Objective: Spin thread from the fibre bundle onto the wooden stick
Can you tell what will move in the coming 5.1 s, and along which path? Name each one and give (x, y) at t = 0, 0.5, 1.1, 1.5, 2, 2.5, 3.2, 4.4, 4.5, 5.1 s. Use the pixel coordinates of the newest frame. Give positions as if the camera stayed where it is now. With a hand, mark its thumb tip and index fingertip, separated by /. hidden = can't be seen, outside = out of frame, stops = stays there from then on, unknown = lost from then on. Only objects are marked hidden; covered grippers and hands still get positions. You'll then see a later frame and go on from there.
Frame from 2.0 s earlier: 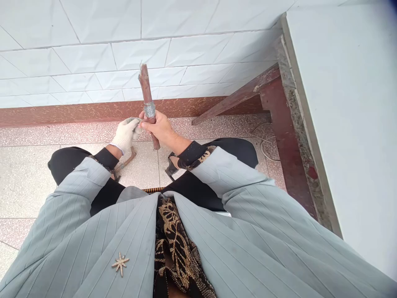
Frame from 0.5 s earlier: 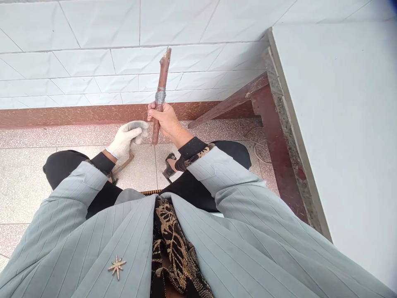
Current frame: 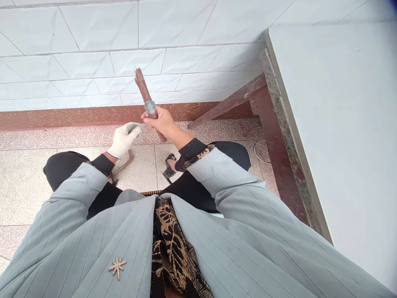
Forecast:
wooden stick wound with grey thread: (150, 108) (146, 115) (145, 114) (146, 113) (144, 120) (148, 114) (146, 112) (155, 110) (155, 109) (153, 105)
coiled bundle of grey thread: (135, 128) (134, 128) (132, 131) (133, 131) (131, 130) (131, 126) (121, 120) (131, 131) (131, 130) (128, 130)
left hand: (139, 128)/(141, 129) (139, 130)/(139, 130) (136, 119)/(134, 135) (136, 120)/(136, 133) (137, 125)/(136, 130) (135, 129)/(138, 129) (127, 126)/(131, 122) (134, 131)/(127, 135) (134, 131)/(127, 136) (134, 132)/(135, 134)
right hand: (143, 121)/(146, 116) (142, 129)/(143, 125) (140, 128)/(142, 124) (141, 127)/(142, 123) (143, 128)/(147, 125) (142, 127)/(143, 122) (146, 121)/(142, 118) (148, 115)/(147, 114) (148, 114)/(147, 113) (146, 119)/(145, 115)

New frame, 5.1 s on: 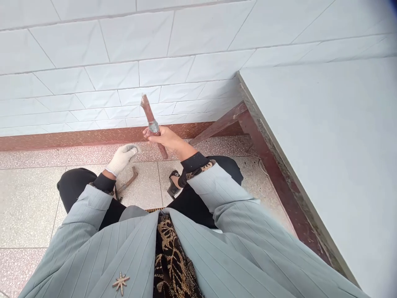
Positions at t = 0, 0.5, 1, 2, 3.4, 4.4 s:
wooden stick wound with grey thread: (154, 127) (173, 122) (158, 176) (158, 169) (156, 170) (154, 171)
coiled bundle of grey thread: (132, 148) (132, 156) (128, 149) (141, 154) (141, 154) (143, 159)
left hand: (137, 150)/(139, 152) (134, 159)/(137, 161) (129, 151)/(132, 153) (143, 157)/(144, 160) (142, 156)/(143, 159) (145, 160)/(146, 163)
right hand: (148, 139)/(147, 136) (168, 120)/(168, 124) (168, 175)/(164, 170) (161, 167)/(163, 166) (164, 168)/(162, 170) (157, 169)/(161, 169)

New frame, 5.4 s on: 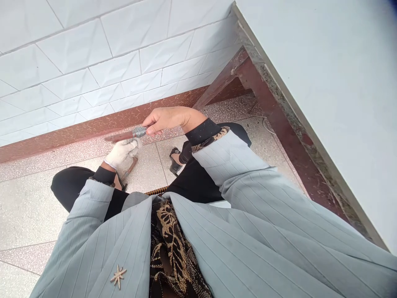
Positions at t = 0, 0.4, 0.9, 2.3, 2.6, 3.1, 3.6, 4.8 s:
wooden stick wound with grey thread: (140, 131) (142, 119) (141, 134) (171, 120) (163, 136) (187, 98) (175, 122) (164, 139)
coiled bundle of grey thread: (135, 143) (138, 144) (134, 144) (155, 144) (155, 144) (155, 144) hidden (141, 105)
left hand: (140, 143)/(139, 146) (141, 147)/(142, 150) (138, 143)/(138, 146) (159, 148)/(159, 150) (152, 138)/(148, 139) (157, 145)/(159, 148) (143, 128)/(145, 129) (144, 113)/(145, 114)
right hand: (145, 136)/(150, 138) (147, 123)/(151, 125) (146, 140)/(151, 141) (172, 128)/(177, 132) (169, 139)/(169, 137) (185, 115)/(178, 108) (182, 125)/(179, 121) (171, 142)/(169, 132)

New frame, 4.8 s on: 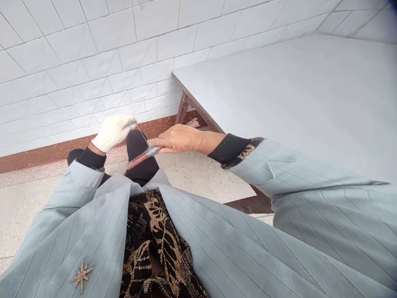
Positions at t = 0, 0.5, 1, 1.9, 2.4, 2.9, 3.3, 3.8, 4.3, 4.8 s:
wooden stick wound with grey thread: (153, 151) (159, 131) (155, 153) (157, 154) (160, 125) (157, 144) (156, 122) (158, 143) (153, 153) (158, 139)
coiled bundle of grey thread: (131, 123) (150, 160) (141, 138) (144, 142) (152, 155) (139, 145) (147, 149) (141, 146) (142, 143) (144, 149)
left hand: (132, 128)/(135, 131) (149, 159)/(149, 162) (141, 140)/(144, 143) (143, 144)/(146, 147) (154, 158)/(156, 162) (140, 146)/(143, 149) (148, 151)/(151, 155) (139, 147)/(143, 149) (143, 144)/(145, 148) (144, 152)/(145, 156)
right hand: (158, 151)/(157, 146) (164, 134)/(165, 131) (160, 154)/(159, 149) (164, 154)/(161, 151) (163, 130)/(161, 127) (164, 146)/(162, 143) (158, 132)/(155, 130) (164, 146)/(161, 145) (160, 155)/(158, 154) (165, 142)/(163, 140)

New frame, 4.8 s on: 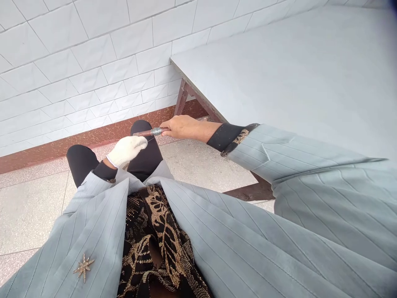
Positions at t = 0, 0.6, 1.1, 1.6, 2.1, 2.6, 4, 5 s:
wooden stick wound with grey thread: (157, 132) (153, 114) (158, 143) (162, 145) (165, 147) (162, 158) (155, 144) (150, 112)
coiled bundle of grey thread: (142, 142) (144, 142) (139, 139) (143, 146) (139, 145) (145, 135) (142, 133) (138, 135)
left hand: (142, 145)/(144, 149) (145, 143)/(147, 148) (140, 142)/(143, 145) (146, 145)/(147, 148) (141, 145)/(141, 147) (145, 137)/(150, 141) (142, 135)/(146, 139) (139, 134)/(142, 138)
right hand: (163, 134)/(162, 132) (156, 126)/(153, 127) (165, 145)/(163, 146) unknown

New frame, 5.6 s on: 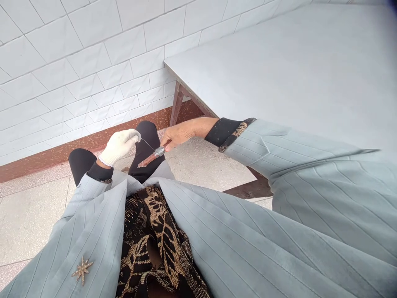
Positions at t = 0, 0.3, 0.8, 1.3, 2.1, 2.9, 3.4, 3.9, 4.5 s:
wooden stick wound with grey thread: (160, 151) (146, 135) (154, 137) (149, 111) (147, 126) (158, 150) (152, 123) (160, 157) (156, 137)
coiled bundle of grey thread: (135, 136) (136, 143) (142, 145) (142, 142) (146, 148) (135, 133) (143, 149) (140, 135) (139, 145)
left hand: (134, 138)/(139, 141) (138, 141)/(141, 145) (143, 146)/(142, 149) (143, 143)/(145, 148) (146, 148)/(150, 152) (135, 136)/(139, 138) (143, 151)/(145, 153) (140, 139)/(143, 142) (139, 146)/(141, 148)
right hand: (168, 150)/(166, 152) (154, 142)/(152, 143) (161, 140)/(162, 141) (150, 120)/(154, 126) (153, 136)/(161, 138) (164, 151)/(167, 151) (157, 128)/(157, 129) (163, 158)/(167, 156) (161, 141)/(163, 141)

